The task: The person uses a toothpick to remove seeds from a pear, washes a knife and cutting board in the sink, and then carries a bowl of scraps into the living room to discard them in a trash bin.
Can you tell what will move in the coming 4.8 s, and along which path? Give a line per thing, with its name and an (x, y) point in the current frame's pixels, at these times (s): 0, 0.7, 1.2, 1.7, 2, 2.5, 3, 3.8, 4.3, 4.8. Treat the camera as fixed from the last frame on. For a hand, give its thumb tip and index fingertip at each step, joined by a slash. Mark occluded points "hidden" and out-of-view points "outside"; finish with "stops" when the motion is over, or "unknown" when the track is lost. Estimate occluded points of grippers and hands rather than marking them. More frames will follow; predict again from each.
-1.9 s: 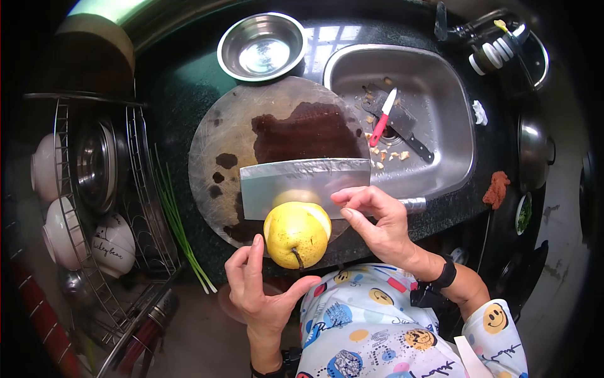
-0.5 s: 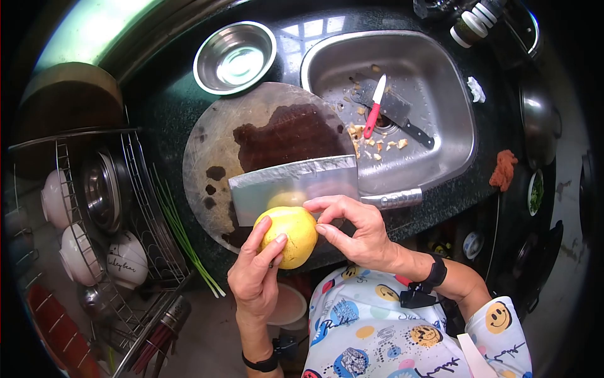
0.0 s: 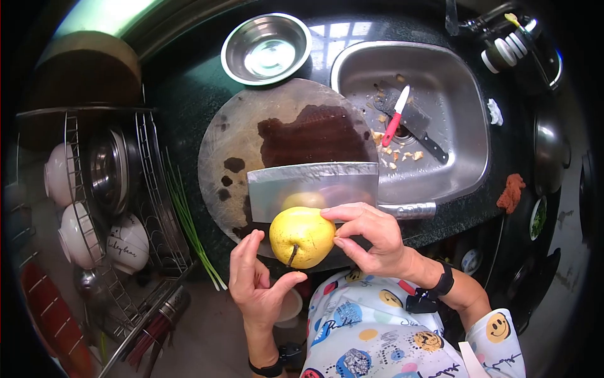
yellow pear: (302, 237) (302, 237) (302, 238) (304, 238) (304, 238) (302, 240) (304, 242) (305, 243) (306, 249) (304, 253)
wooden toothpick: hidden hidden hidden hidden hidden (361, 230) (344, 253) (332, 254) (330, 256) hidden
left hand: (300, 268)/(262, 234) (304, 270)/(270, 234) (302, 268)/(270, 233) (303, 269)/(267, 234) (300, 268)/(265, 232) (266, 270)/(242, 247) (320, 270)/(273, 237) (318, 265)/(283, 236) stops
right hand: (340, 239)/(344, 235) (338, 242)/(340, 237) (336, 245)/(340, 241) (343, 249)/(342, 239) (340, 249)/(342, 240) (368, 224)/(366, 222) (355, 250)/(358, 246) (343, 253)/(348, 256) (341, 256)/(342, 259) (340, 256)/(341, 260)

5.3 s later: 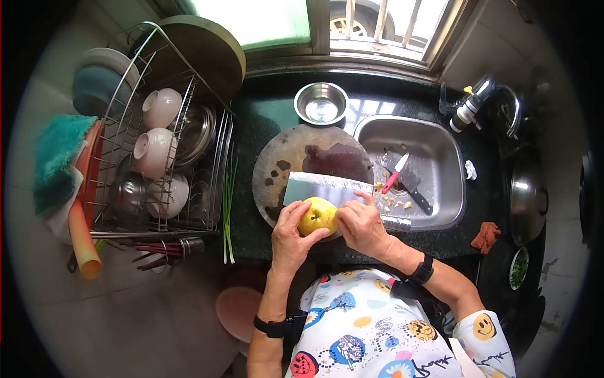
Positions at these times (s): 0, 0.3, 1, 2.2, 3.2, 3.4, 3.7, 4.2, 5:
yellow pear: (317, 217) (318, 217) (311, 217) (310, 208) (302, 213) (302, 212) (302, 212) (300, 213) (306, 214)
wooden toothpick: hidden hidden (291, 261) (305, 190) (298, 202) (298, 202) (301, 200) hidden hidden
left hand: (326, 230)/(308, 203) (323, 231)/(306, 197) (277, 248)/(275, 231) (323, 235)/(293, 210) (321, 233)/(294, 212) (320, 232)/(293, 211) (319, 233)/(293, 212) (319, 232)/(292, 212) (269, 240)/(270, 224)
right hand: (340, 221)/(342, 220) (344, 220)/(346, 212) (303, 277)/(303, 267) (313, 190)/(312, 183) (307, 202)/(304, 198) (307, 202)/(304, 197) (309, 201)/(302, 195) (313, 203)/(304, 198) (311, 269)/(306, 256)

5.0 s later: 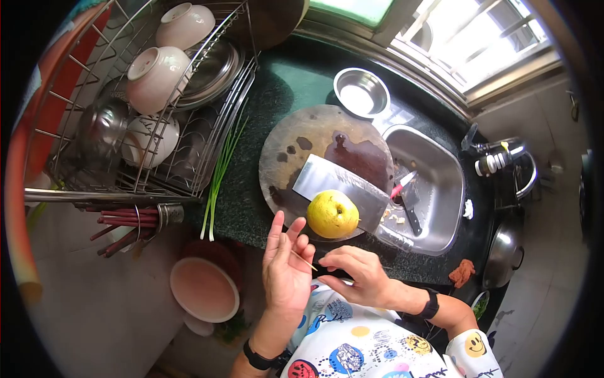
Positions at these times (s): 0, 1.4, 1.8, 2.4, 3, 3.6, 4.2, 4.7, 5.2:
yellow pear: (332, 214) (333, 215) (332, 215) (332, 216) (330, 214) (333, 214) (334, 220) (334, 210) (378, 99)
wooden toothpick: (304, 261) (330, 235) (329, 237) (325, 236) hidden hidden hidden hidden hidden
left hand: (282, 234)/(281, 212) (340, 239)/(319, 199) (340, 239)/(319, 201) (338, 238)/(319, 202) (339, 235)/(318, 199) (341, 236)/(319, 200) (345, 239)/(322, 200) (343, 240)/(313, 191) (338, 188)/(314, 148)
right hand: (325, 278)/(327, 265) (338, 240)/(341, 237) (338, 245)/(337, 242) (330, 240)/(332, 239) (327, 238)/(329, 233) (330, 238)/(329, 235) (328, 244)/(343, 233) (331, 239)/(346, 183) (374, 114)/(395, 81)

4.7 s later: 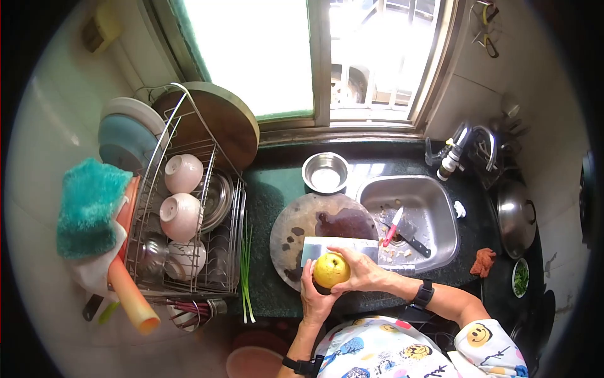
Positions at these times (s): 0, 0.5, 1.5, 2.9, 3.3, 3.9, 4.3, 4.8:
yellow pear: (331, 269) (332, 177) (325, 169) stops
steel cleaver with metal handle: (345, 248) (345, 248) (345, 248) (404, 211) (406, 204) (413, 212) (414, 214) (415, 220)
small white cloth: (460, 209) (460, 209) (460, 209) (460, 209) (459, 207) (458, 205) (421, 230) (417, 232)
left hand: (346, 287)/(310, 262) (327, 253)/(299, 233) (293, 298)/(278, 290) (428, 231)/(424, 225) (426, 222)/(422, 217) (427, 225)/(424, 222) (428, 237)/(423, 229) (425, 244)/(420, 235)
right hand: (335, 289)/(330, 247) (330, 191)/(337, 156) (367, 210)/(369, 190) (445, 168)/(444, 159) (431, 151)/(427, 139) (458, 213)/(456, 202) (427, 226)/(421, 214) (425, 236)/(419, 227)

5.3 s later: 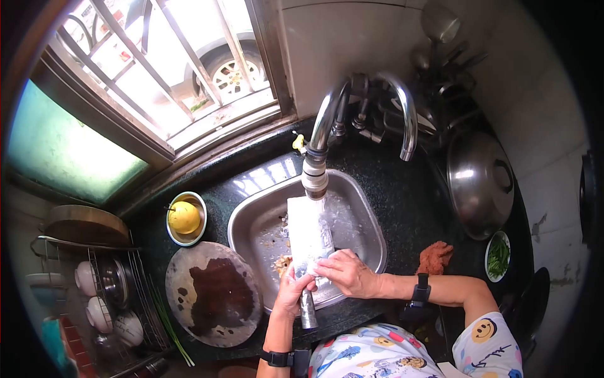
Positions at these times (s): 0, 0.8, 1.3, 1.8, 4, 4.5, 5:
steel cleaver with metal handle: (310, 234) (316, 237) (317, 240) (310, 254) hidden hidden hidden
small white cloth: (316, 269) (312, 267) (305, 245) (348, 210) (384, 200) stops
left hand: (314, 275)/(310, 262) (324, 297)/(326, 276) (323, 299)/(330, 275) (319, 298)/(308, 273) unknown
right hand: (331, 274)/(318, 267) (318, 279)/(304, 277) (312, 250)/(304, 243) (362, 216)/(356, 211) unknown

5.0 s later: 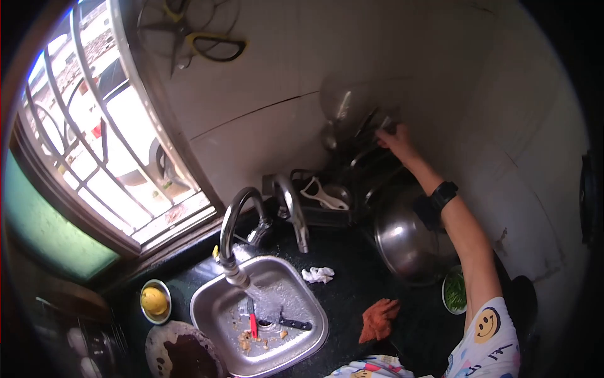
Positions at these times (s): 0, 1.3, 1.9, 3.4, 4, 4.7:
red-handled paring knife: (253, 318) (252, 312) (270, 310) (228, 358) hidden hidden
small white cloth: (318, 275) (318, 275) (310, 275) (312, 272) (319, 266) (324, 256)

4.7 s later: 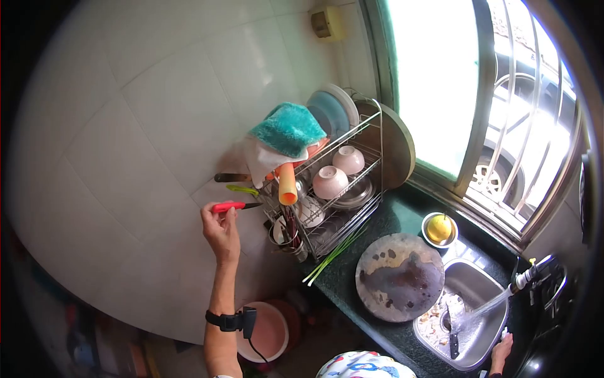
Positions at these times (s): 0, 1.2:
red-handled paring knife: (236, 206) (277, 213)
left hand: (231, 208)/(220, 204) (305, 268)/(295, 252)
right hand: (504, 340)/(508, 335) (465, 343)/(467, 341)

